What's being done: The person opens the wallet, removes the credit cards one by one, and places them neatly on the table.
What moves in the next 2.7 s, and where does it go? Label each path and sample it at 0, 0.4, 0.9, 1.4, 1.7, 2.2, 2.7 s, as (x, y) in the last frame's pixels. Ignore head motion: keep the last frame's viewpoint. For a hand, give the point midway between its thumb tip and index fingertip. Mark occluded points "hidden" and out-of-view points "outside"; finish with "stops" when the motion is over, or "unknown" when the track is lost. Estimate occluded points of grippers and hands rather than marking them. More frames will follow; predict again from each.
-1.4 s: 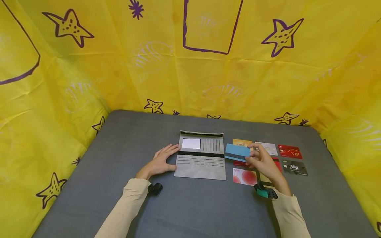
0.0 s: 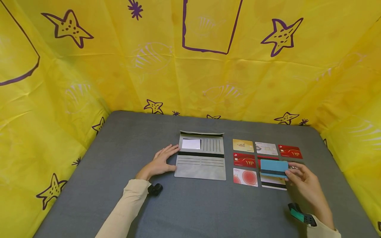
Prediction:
blue card with black stripe: (274, 169) (289, 175) (299, 182) stops
right hand: (285, 169) (301, 175) (312, 181) (315, 183) (317, 184) (314, 185) (308, 185)

